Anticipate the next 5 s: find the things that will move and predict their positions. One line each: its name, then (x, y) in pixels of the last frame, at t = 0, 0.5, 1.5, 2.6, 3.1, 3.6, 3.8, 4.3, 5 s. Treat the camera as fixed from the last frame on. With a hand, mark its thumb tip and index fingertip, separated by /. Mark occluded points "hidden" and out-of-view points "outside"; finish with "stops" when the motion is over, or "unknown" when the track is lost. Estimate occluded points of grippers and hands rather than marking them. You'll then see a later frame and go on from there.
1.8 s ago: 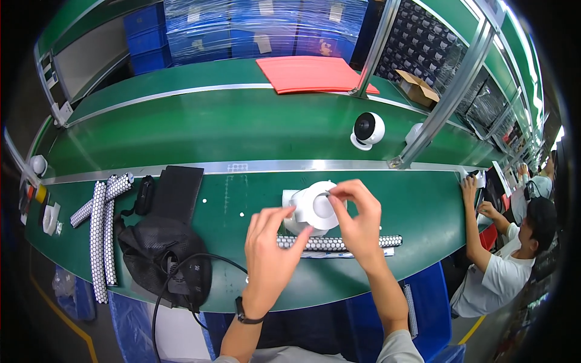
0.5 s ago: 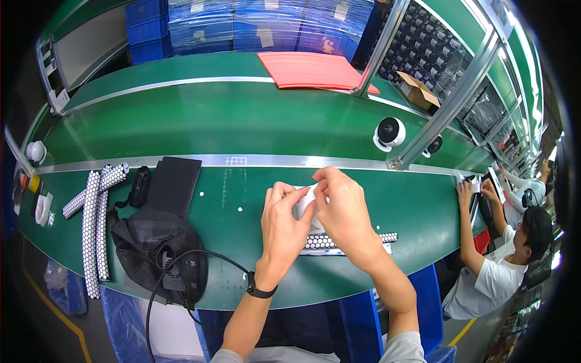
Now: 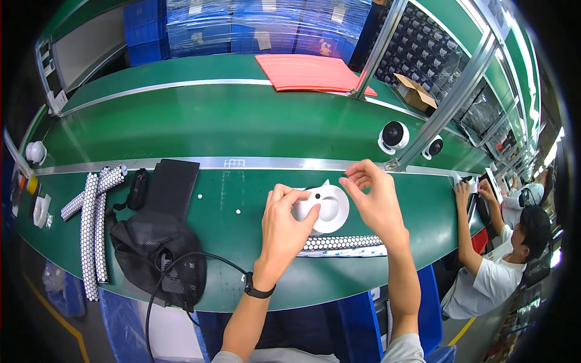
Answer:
sheet of adhesive dot pads: (332, 246) (332, 246) (332, 246) (338, 246) (344, 258) (347, 261) (348, 262) (347, 245) (347, 245)
left hand: (317, 206)/(309, 196) (315, 195)/(308, 197) (316, 197)/(307, 200) (282, 253)/(280, 237) (307, 266)/(306, 250) (304, 267)/(306, 258) (308, 265)/(307, 258) (317, 239)/(310, 229) (319, 236)/(314, 231)
right hand: (339, 182)/(348, 173) (339, 191)/(340, 194) (335, 193)/(343, 185) (317, 255)/(314, 249) (316, 264)/(319, 248) (322, 267)/(321, 260) (326, 265)/(322, 263) (329, 227)/(332, 219) (325, 225)/(332, 214)

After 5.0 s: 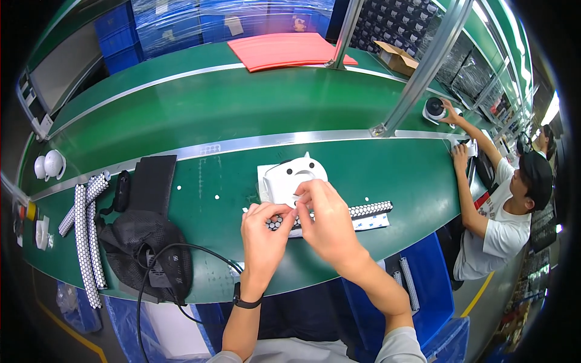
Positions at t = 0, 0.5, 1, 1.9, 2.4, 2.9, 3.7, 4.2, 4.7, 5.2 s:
white round camera with black face: (293, 181) (293, 181) (293, 181) (296, 185) (297, 185) (289, 183) (274, 172) (267, 152) (302, 106) (316, 106)
left hand: (292, 214)/(288, 209) (293, 203)/(286, 212) (292, 202)/(283, 212) (292, 204)/(285, 213) (290, 207)/(283, 215) (239, 189)/(269, 196) (280, 218)/(262, 196) (270, 204)/(244, 177) (279, 214)/(261, 192) (276, 212)/(263, 194)
right hand: (296, 203)/(299, 190) (320, 193)/(322, 191) (319, 196)/(321, 194) (317, 199)/(327, 204) (312, 199)/(304, 201) (310, 219)/(298, 212) (284, 211)/(271, 129) (278, 181)/(272, 115) (300, 122)/(306, 85) (315, 124)/(319, 86)

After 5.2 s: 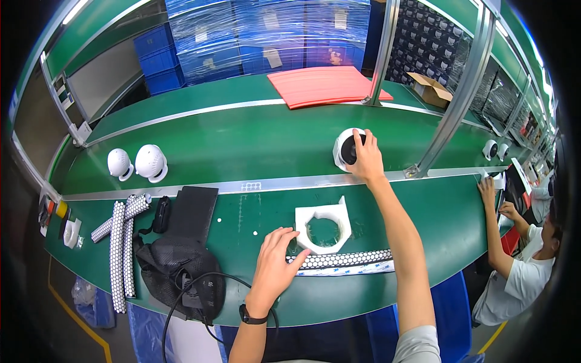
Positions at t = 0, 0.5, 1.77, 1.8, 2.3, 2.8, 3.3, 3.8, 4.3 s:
white round camera with black face: (350, 150) (362, 149) (475, 178) stops
sheet of adhesive dot pads: (350, 264) (350, 264) (354, 264) (355, 264) (359, 261) (359, 263) (355, 257) (364, 260) (365, 262)
left hand: (306, 251)/(296, 234) (308, 252)/(298, 234) (311, 261)/(303, 249) (312, 260)/(304, 248) (304, 255)/(296, 250) (305, 257)/(293, 257) (304, 256)/(300, 250) (316, 262)/(310, 258) (309, 260)/(309, 250)
right hand: (349, 164)/(354, 128) (359, 163)/(365, 129) (311, 263)/(310, 243) (310, 266)/(308, 246) (318, 259)/(319, 242) (317, 261)/(320, 245) (320, 258)/(323, 243) (321, 260)/(321, 252) (319, 257)/(322, 245)

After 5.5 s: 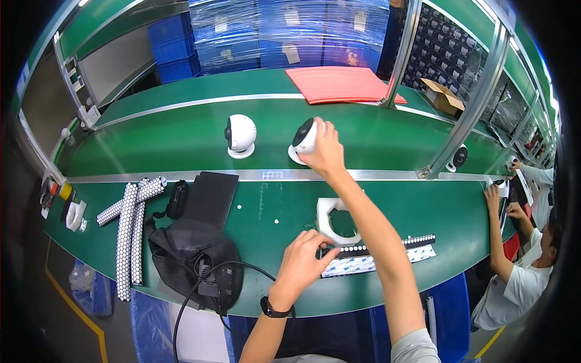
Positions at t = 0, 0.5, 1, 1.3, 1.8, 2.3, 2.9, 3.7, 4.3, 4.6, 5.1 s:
white round camera with black face: (306, 141) (344, 218) (364, 223) (360, 222) (354, 219) (354, 219) (354, 219) (351, 218) (344, 218) (354, 221) (354, 220)
left hand: (336, 251)/(328, 245) (334, 234)/(311, 193) (337, 237)/(335, 202) (333, 237)/(331, 203) (326, 261)/(323, 253) (327, 261)/(324, 256) (330, 243)/(324, 227) (346, 224)/(344, 209) (346, 226)/(344, 210) (347, 223)/(340, 213) (351, 215)/(342, 215)
right hand: (303, 154)/(317, 116) (353, 203)/(346, 190) (394, 231)/(393, 223) (370, 261)/(371, 256) (338, 263)/(337, 256) (341, 270)/(337, 260) (366, 225)/(369, 218) (358, 214)/(361, 205) (356, 215)/(359, 200) (373, 207)/(383, 195) (375, 213)/(375, 211)

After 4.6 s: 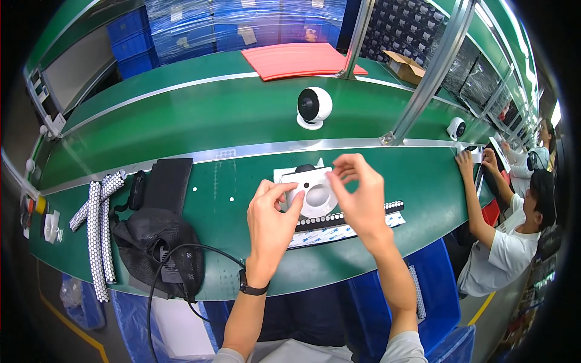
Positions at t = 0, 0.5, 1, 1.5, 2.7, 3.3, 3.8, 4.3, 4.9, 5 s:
sheet of adhesive dot pads: (340, 227) (340, 227) (340, 227) (340, 227) (343, 225) (344, 257) (343, 264) (328, 266) stops
left hand: (301, 193)/(294, 184) (306, 185)/(296, 185) (306, 186)/(294, 186) (306, 186)/(296, 186) (342, 212)/(338, 191) (389, 245)/(384, 233) (374, 251)/(373, 242) (381, 256)/(379, 248) (381, 258)/(379, 254) (379, 258)/(377, 255)
right hand: (328, 174)/(337, 161) (331, 181)/(332, 179) (330, 182)/(331, 177) (343, 163)/(355, 166) (390, 218)/(388, 204) (390, 246)/(394, 231) (399, 247)/(401, 246) (381, 260)/(386, 250) (388, 256)/(390, 251) (387, 256)/(388, 251)

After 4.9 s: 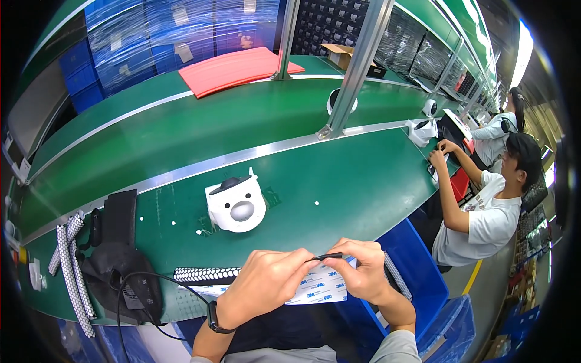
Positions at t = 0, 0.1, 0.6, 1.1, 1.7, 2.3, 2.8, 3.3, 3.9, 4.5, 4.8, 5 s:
sheet of adhesive dot pads: (265, 281) (264, 281) (260, 282) (258, 284) (256, 276) (252, 275) (252, 275) (256, 283) stops
left hand: (311, 264)/(310, 261) (309, 264)/(308, 261) (307, 261)/(305, 258) (307, 265)/(303, 267) (309, 261)/(299, 259) (298, 264)/(290, 255) (291, 266)/(285, 259) (291, 273)/(282, 264) (287, 272)/(283, 264) (292, 274)/(289, 268) (288, 275)/(280, 270) (286, 275)/(279, 271)
right hand: (322, 261)/(323, 255) (321, 261)/(322, 256) (318, 256)/(317, 251) (318, 263)/(315, 256) (318, 254)/(316, 248) (318, 255)/(316, 250) (319, 255)/(316, 244) (311, 263)/(312, 259) (309, 267)/(311, 262) (307, 269)/(306, 262) stops

